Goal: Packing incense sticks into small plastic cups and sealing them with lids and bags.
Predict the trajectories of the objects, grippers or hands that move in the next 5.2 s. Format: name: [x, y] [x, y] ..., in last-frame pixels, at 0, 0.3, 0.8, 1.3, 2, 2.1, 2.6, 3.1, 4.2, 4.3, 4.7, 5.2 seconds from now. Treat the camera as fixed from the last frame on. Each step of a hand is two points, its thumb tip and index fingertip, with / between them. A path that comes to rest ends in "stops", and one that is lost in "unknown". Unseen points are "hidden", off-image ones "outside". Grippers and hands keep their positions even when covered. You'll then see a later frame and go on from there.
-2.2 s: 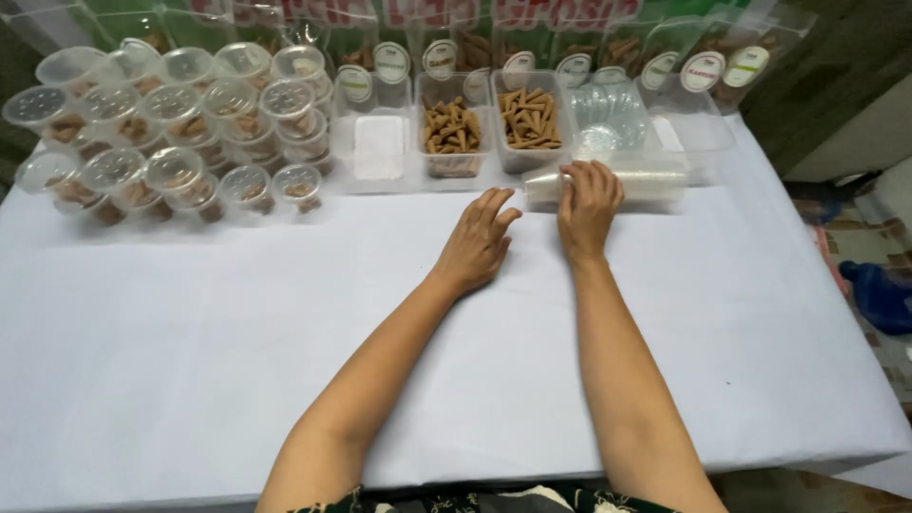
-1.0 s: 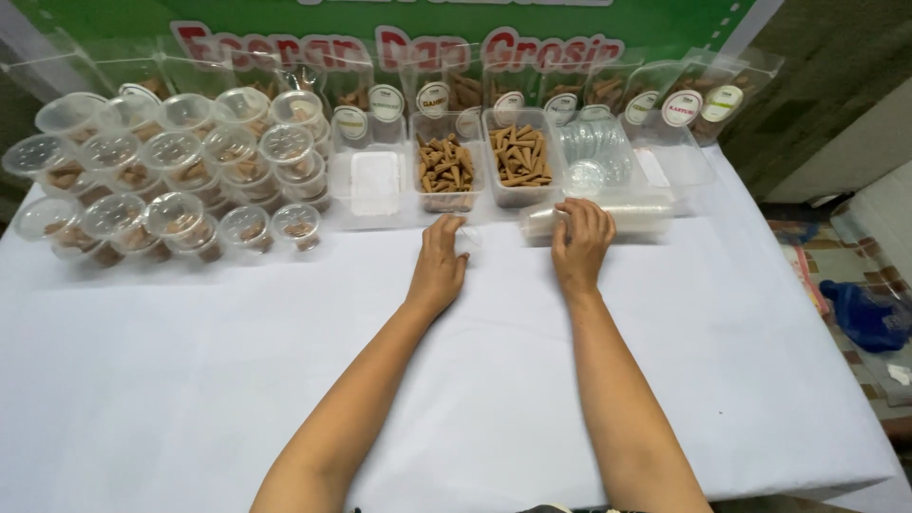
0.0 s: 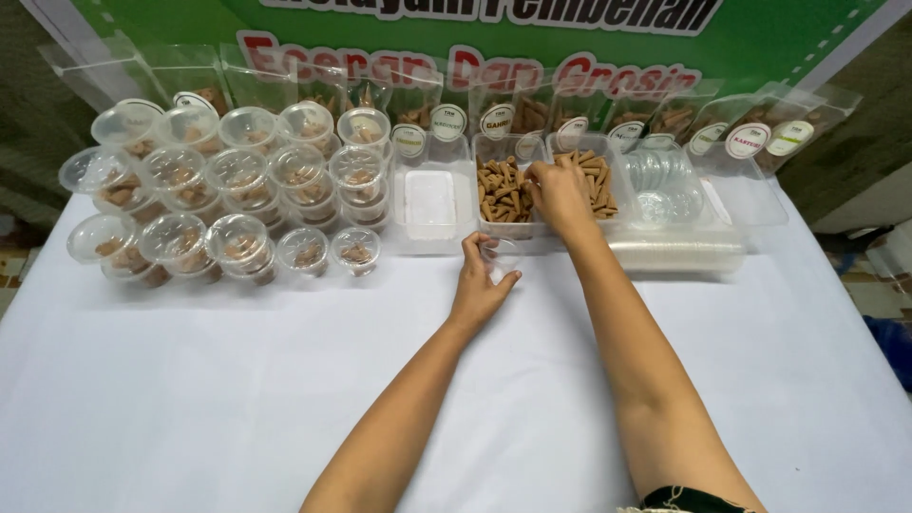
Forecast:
right hand: [533, 190]/[532, 180] [531, 194]/[534, 185] [502, 258]/[493, 243] [495, 253]/[491, 252] [532, 184]/[517, 172] [529, 184]/[520, 176] [511, 256]/[510, 250] [503, 265]/[510, 262] [504, 210]/[502, 199] [504, 203]/[501, 196] [500, 259]/[492, 248] [511, 212]/[502, 215]

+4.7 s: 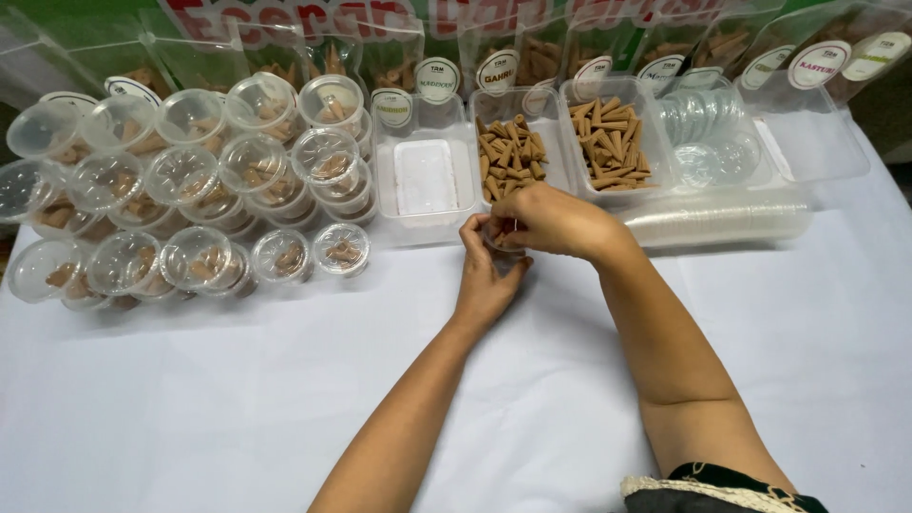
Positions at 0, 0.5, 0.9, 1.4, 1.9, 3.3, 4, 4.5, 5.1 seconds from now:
brown incense cone: hidden hidden hidden hidden hidden hidden [520, 189] [517, 237] [515, 241]
right hand: [508, 245]/[498, 232] [517, 189]/[507, 192] [520, 170]/[518, 175] [513, 240]/[506, 248] [500, 168]/[523, 189] [497, 187]/[517, 199] [520, 185]/[524, 187] [534, 233]/[536, 227] [533, 246]/[536, 239]

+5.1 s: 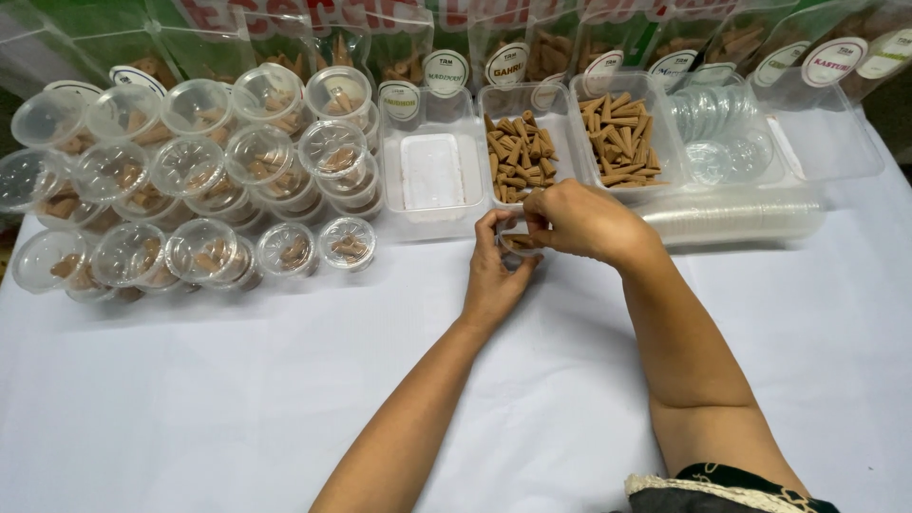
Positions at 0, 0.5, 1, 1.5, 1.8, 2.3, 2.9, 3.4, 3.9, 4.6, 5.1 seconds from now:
small clear plastic cup: [519, 239] [519, 239] [522, 237] [523, 237] [524, 240] [515, 263] [497, 333] [500, 335] [506, 344] [513, 349] [521, 371]
clear round plastic lid: hidden hidden hidden hidden [715, 152] [636, 203] [579, 273] [582, 262] [594, 263] [568, 280] [532, 311]
brown incense cone: [522, 238] [524, 238] [529, 242] [529, 242] [529, 242] [518, 253] [503, 309] [504, 311] [511, 319] [517, 322] hidden
left hand: [545, 254]/[510, 212] [541, 256]/[507, 213] [537, 258]/[513, 216] [538, 259]/[514, 215] [539, 261]/[512, 215] [531, 275]/[504, 230] [513, 333]/[483, 289] [514, 338]/[486, 291] [519, 346]/[493, 297] [536, 355]/[511, 306] [531, 327]/[519, 334]
right hand: [540, 244]/[543, 237] [542, 228]/[543, 224] [711, 156]/[711, 143] [714, 140]/[723, 140] [751, 140]/[751, 121] [667, 207]/[650, 189] [574, 295]/[578, 273] [587, 278]/[587, 280] [611, 265]/[636, 244] [584, 284]/[598, 255] [551, 313]/[559, 283]

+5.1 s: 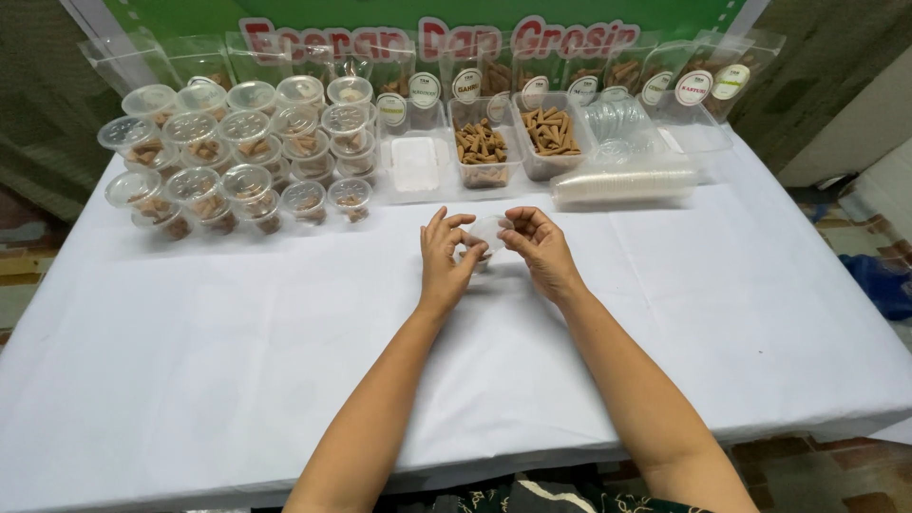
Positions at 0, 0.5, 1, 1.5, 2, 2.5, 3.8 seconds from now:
left hand: [487, 243]/[478, 250] [491, 241]/[490, 238] [489, 240]/[474, 247] [476, 234]/[466, 234] [486, 238]/[475, 240] [487, 238]/[491, 246] [467, 227]/[474, 237]
right hand: [501, 232]/[507, 214] [506, 230]/[512, 215] [500, 233]/[513, 224] [504, 232]/[502, 217] [496, 240]/[505, 236] [506, 240]/[504, 233] [506, 243]/[504, 221]

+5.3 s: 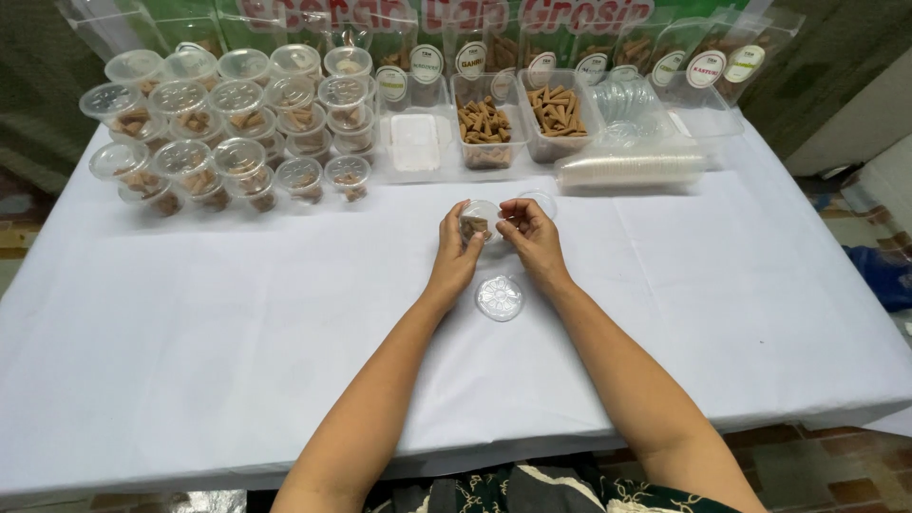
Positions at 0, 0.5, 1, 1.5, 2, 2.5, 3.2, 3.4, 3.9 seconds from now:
small clear plastic cup: [477, 228] [480, 234] [482, 239] [488, 246] [491, 242] [485, 236] stops
clear round plastic lid: [482, 218] [489, 228] [493, 233] [501, 234] [500, 234] [492, 229] stops
left hand: [480, 235]/[468, 201] [481, 236]/[478, 210] [479, 236]/[481, 214] [486, 237]/[490, 221] [484, 236]/[496, 211] [476, 228]/[486, 202] [493, 242]/[487, 201] [496, 244]/[488, 201] [506, 246]/[491, 195]

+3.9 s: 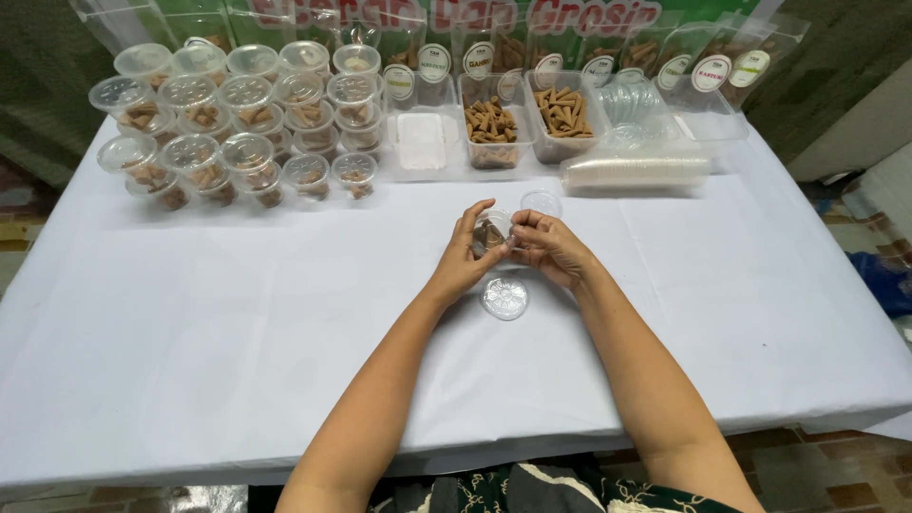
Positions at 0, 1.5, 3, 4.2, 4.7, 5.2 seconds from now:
left hand: [511, 247]/[496, 196] [487, 233]/[493, 203] [474, 222]/[480, 208] [485, 225]/[474, 203] [477, 221]/[463, 202] [477, 222]/[464, 202]
right hand: [509, 231]/[510, 222] [507, 232]/[515, 232] [507, 218]/[505, 220] [506, 220]/[504, 187] [501, 222]/[498, 194] [505, 221]/[497, 198]

